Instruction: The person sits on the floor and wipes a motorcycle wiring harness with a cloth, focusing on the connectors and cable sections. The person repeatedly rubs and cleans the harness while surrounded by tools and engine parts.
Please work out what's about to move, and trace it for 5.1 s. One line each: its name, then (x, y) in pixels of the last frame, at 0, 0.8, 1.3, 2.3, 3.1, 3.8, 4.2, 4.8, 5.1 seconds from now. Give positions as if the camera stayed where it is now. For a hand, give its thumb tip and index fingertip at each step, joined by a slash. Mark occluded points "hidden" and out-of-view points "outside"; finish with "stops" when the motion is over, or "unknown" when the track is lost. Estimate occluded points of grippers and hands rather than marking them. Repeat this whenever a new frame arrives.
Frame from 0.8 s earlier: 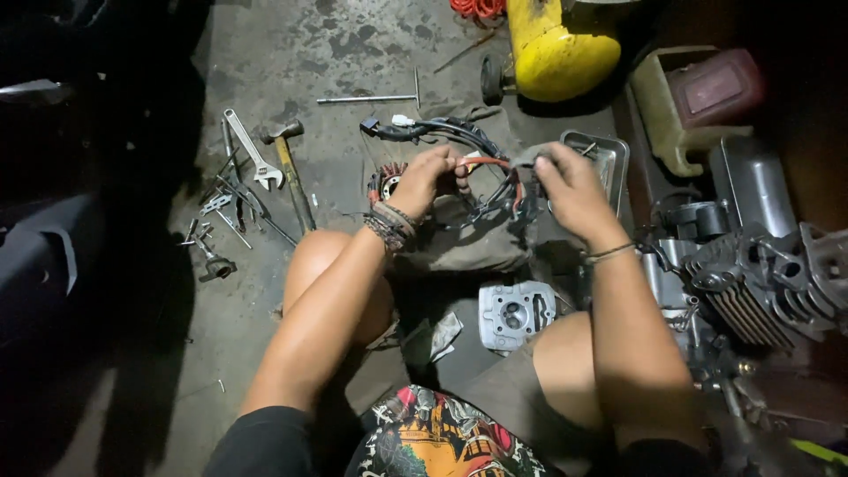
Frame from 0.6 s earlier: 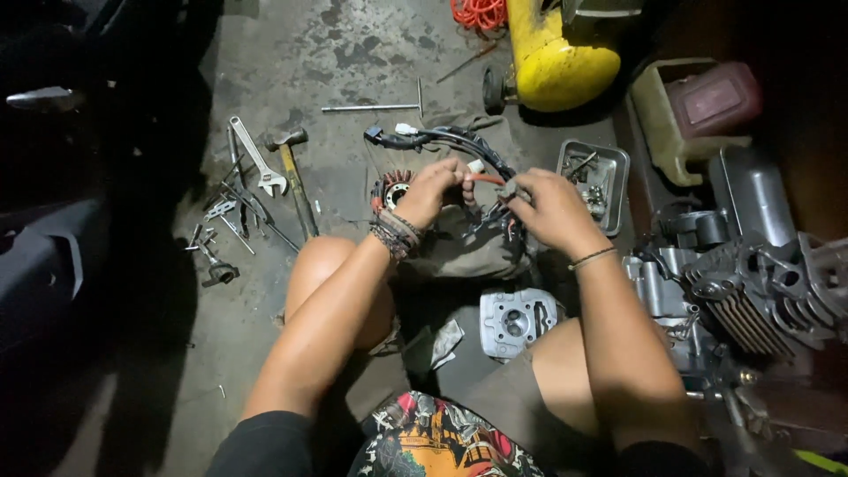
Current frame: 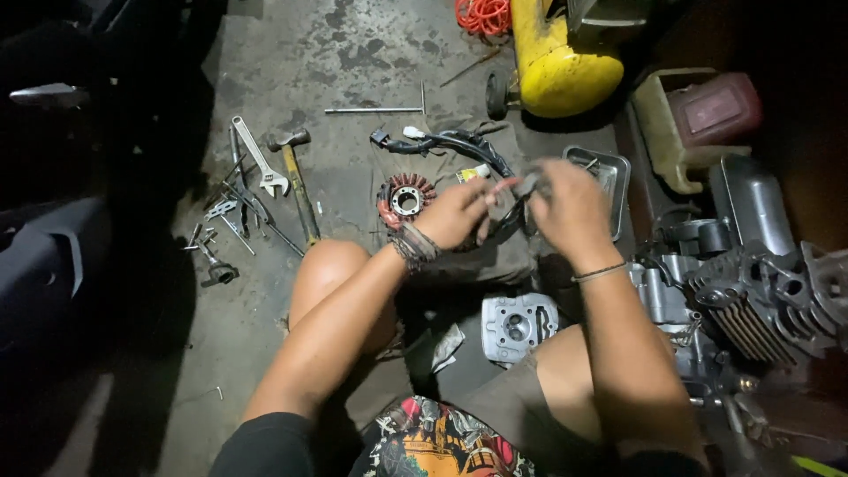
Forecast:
black wiring harness with orange lead: (493, 186) (518, 185) (488, 166) (473, 161) (472, 177) (494, 177) (483, 173) (492, 181) (484, 179)
dirty grey cloth rag: (527, 189) (528, 169) (498, 203) (499, 179) (553, 178) (526, 183) (547, 167) (515, 187) (550, 187)
left hand: (492, 200)/(499, 201) (512, 210)/(510, 208) (486, 189)/(492, 184) (473, 176)/(476, 179) (430, 138)/(446, 146) (490, 185)/(497, 170) (463, 168)/(481, 151) (491, 193)/(504, 182) (467, 172)/(488, 164)
right hand: (537, 195)/(538, 167) (544, 163)/(532, 167) (490, 196)/(497, 190) (500, 190)/(500, 161) (563, 166)/(549, 169) (507, 185)/(508, 176) (559, 182)/(542, 148) (516, 192)/(514, 167) (555, 185)/(549, 163)

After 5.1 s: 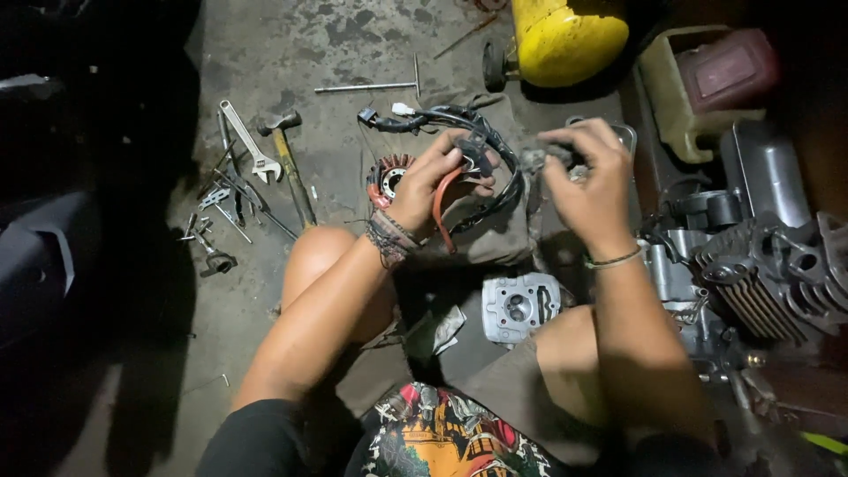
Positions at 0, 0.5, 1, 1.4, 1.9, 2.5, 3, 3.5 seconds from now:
dirty grey cloth rag: (546, 162) (530, 170) (548, 146) (559, 147) (535, 154) (494, 172) (503, 165) (504, 166)
left hand: (456, 150)/(479, 140) (445, 147)/(468, 138) (471, 163)/(491, 156) (473, 167)/(491, 154) (474, 173)/(488, 155) (465, 158)/(476, 142) (473, 161)/(484, 147) (474, 169)/(484, 151)
right hand: (551, 159)/(544, 136) (527, 165)/(517, 144) (538, 139)/(544, 128) (539, 130)/(548, 125) (523, 149)/(531, 139) (484, 174)/(487, 159) (492, 166)/(500, 155) (495, 167)/(504, 152)

